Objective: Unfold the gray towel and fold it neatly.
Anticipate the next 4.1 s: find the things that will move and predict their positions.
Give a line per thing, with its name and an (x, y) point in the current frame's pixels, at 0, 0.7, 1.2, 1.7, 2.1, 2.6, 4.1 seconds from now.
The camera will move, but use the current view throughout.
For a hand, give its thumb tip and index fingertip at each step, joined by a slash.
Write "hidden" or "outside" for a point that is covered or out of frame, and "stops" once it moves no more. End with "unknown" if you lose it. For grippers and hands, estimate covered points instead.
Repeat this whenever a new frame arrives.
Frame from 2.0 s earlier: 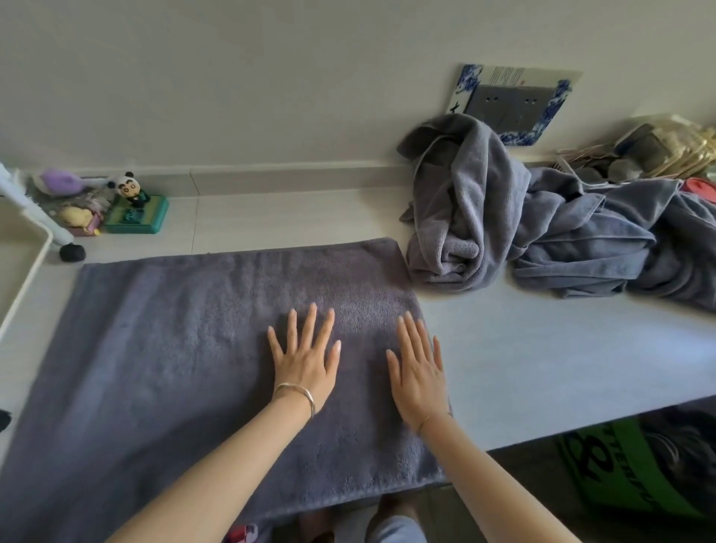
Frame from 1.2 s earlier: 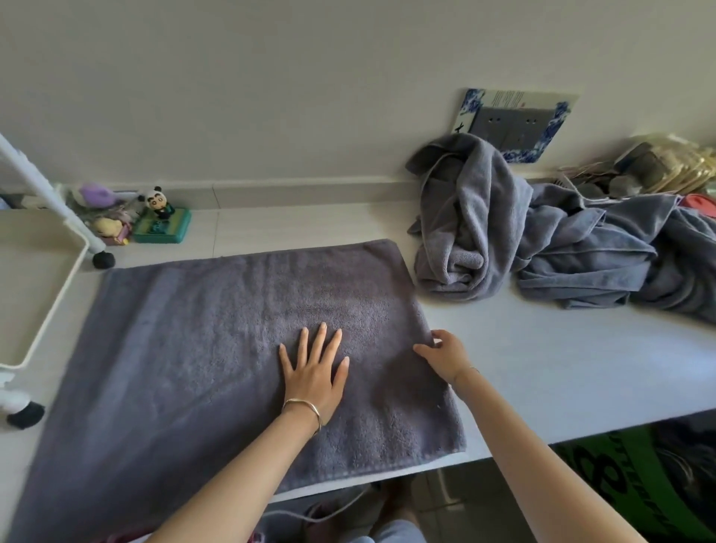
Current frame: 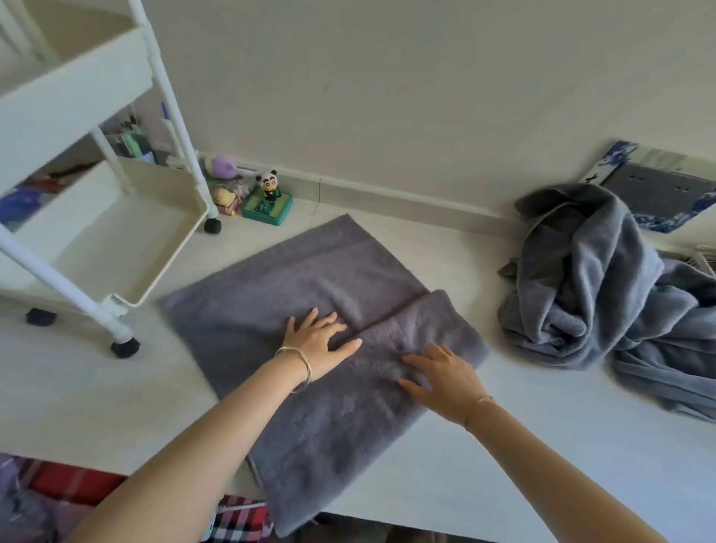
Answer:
gray towel: (324, 358) (364, 356) (367, 329) (368, 384) (390, 369) (374, 355) (381, 398)
left hand: (359, 339)/(348, 322) (361, 373)/(354, 360) (351, 325)/(334, 287) (335, 366)/(332, 338) (355, 301)/(355, 299) (330, 274)/(325, 274) (358, 336)/(349, 327)
right hand: (399, 376)/(400, 353) (409, 374)/(413, 365) (408, 317)/(418, 300) (424, 370)/(434, 350) (463, 315)/(472, 318) (446, 296)/(454, 300) (424, 348)/(440, 349)

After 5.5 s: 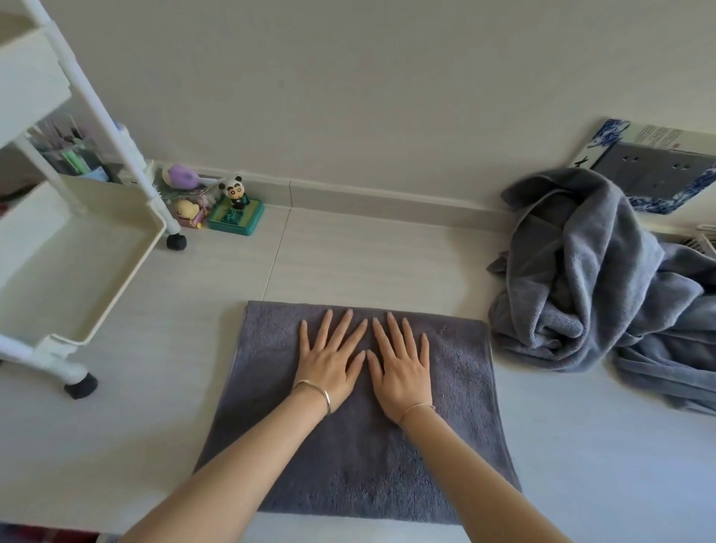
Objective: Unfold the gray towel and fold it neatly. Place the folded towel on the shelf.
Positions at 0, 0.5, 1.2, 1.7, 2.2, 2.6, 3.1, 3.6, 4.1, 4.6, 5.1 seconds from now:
gray towel: (361, 409) (361, 409) (361, 409) (361, 409) (360, 404) (310, 405) (293, 375) (287, 385) (290, 382) (310, 365) hidden
left hand: (360, 351)/(357, 332) (349, 366)/(339, 328) (338, 413)/(339, 382) (299, 391)/(267, 356) (317, 388)/(297, 363) (235, 357)/(248, 341) (212, 351)/(248, 343) (275, 348)/(278, 311) (275, 351)/(276, 312) (274, 295)/(241, 231) outside
right hand: (370, 350)/(376, 319) (435, 365)/(451, 335) (362, 417)/(370, 385) (468, 405)/(485, 383) (472, 396)/(472, 386) (370, 350)/(368, 318) (237, 372)/(256, 332) (315, 320)/(325, 292) (323, 344)/(357, 315) (305, 310)/(326, 280) outside

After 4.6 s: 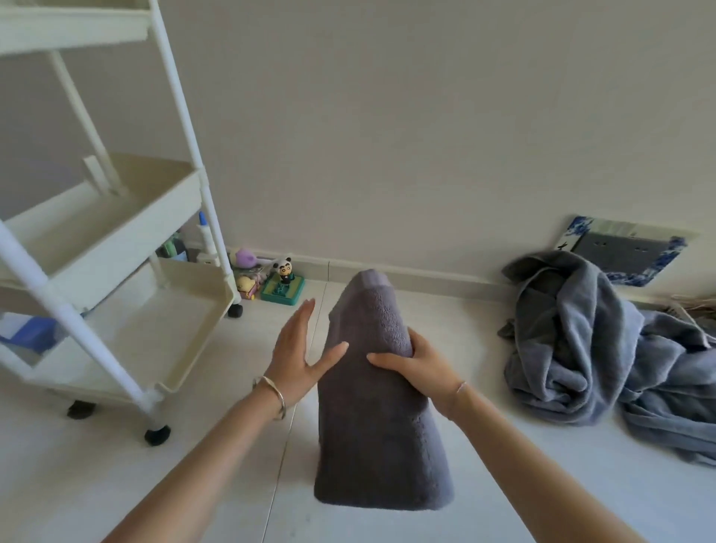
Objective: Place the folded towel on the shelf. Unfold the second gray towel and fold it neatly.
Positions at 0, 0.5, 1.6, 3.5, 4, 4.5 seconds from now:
gray towel: (376, 397) (629, 233) hidden outside outside outside
left hand: (348, 343)/(312, 299) (499, 135)/(462, 128) outside outside outside outside
right hand: (366, 357)/(377, 336) (550, 190)/(508, 144) (705, 48)/(520, 109) outside outside outside/(88, 3)

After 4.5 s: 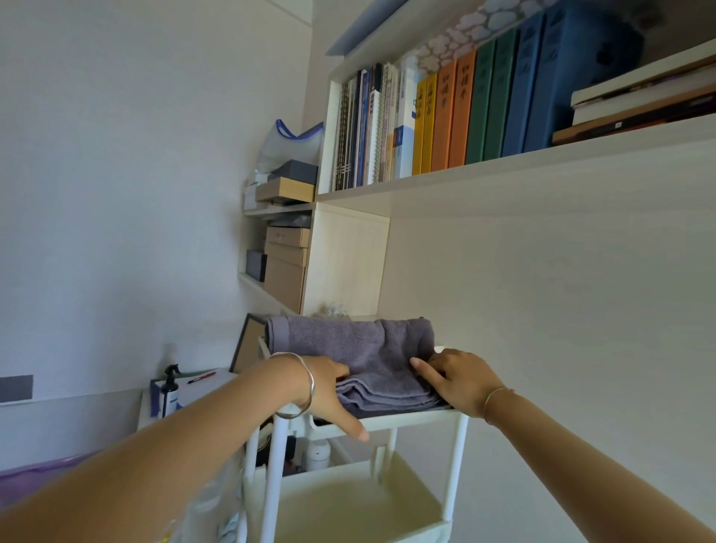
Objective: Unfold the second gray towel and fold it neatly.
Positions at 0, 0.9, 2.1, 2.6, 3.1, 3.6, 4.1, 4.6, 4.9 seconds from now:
gray towel: (360, 360) (446, 470) (446, 470) (446, 470) (446, 470) (446, 470) hidden hidden hidden
left hand: (370, 432)/(346, 380) outside unknown
right hand: (414, 358)/(437, 387) outside unknown

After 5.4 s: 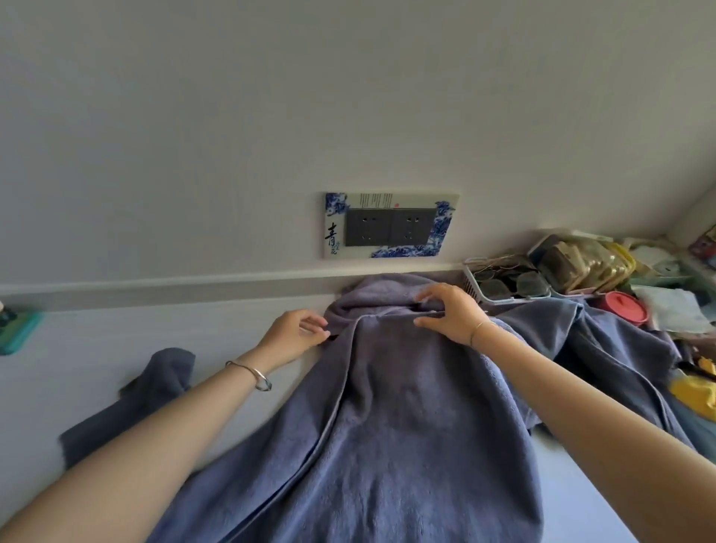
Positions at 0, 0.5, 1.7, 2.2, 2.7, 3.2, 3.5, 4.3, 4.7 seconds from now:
gray towel: (380, 442) (361, 456) (319, 469) (289, 486) (293, 482) (223, 494) (266, 473) (184, 493) (213, 468)
left hand: (327, 336)/(327, 329) (272, 430)/(270, 420) (87, 501)/(96, 483) (77, 452)/(88, 422) (95, 503)/(98, 494) outside (13, 480)/(38, 427) outside outside
right hand: (415, 322)/(417, 302) (280, 475)/(272, 437) (177, 461)/(178, 462) (166, 430)/(172, 418) (137, 465)/(153, 472) (105, 387)/(103, 398) (123, 430)/(133, 419) (63, 348)/(26, 381) (63, 442)/(87, 424)

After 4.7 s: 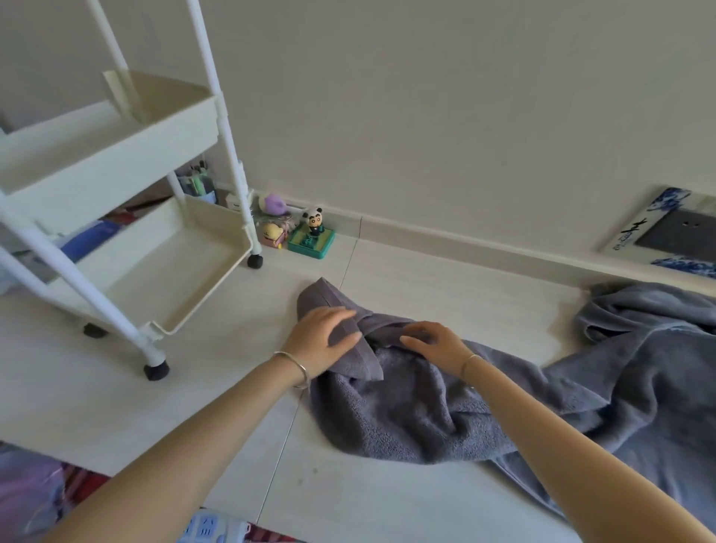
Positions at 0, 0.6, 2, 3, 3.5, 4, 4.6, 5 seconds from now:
gray towel: (548, 409) (497, 395) (539, 417) (516, 435) (571, 430) (592, 424) (531, 432) (531, 432)
left hand: (364, 332)/(355, 311) (326, 339)/(305, 294) (430, 353)/(423, 332) (622, 409)/(604, 378) outside (659, 316)/(653, 319) (642, 356)/(617, 324) (470, 327)/(447, 299)
right hand: (400, 339)/(402, 332) (369, 278)/(365, 276) (479, 371)/(470, 373) outside outside outside outside (579, 342)/(577, 323)

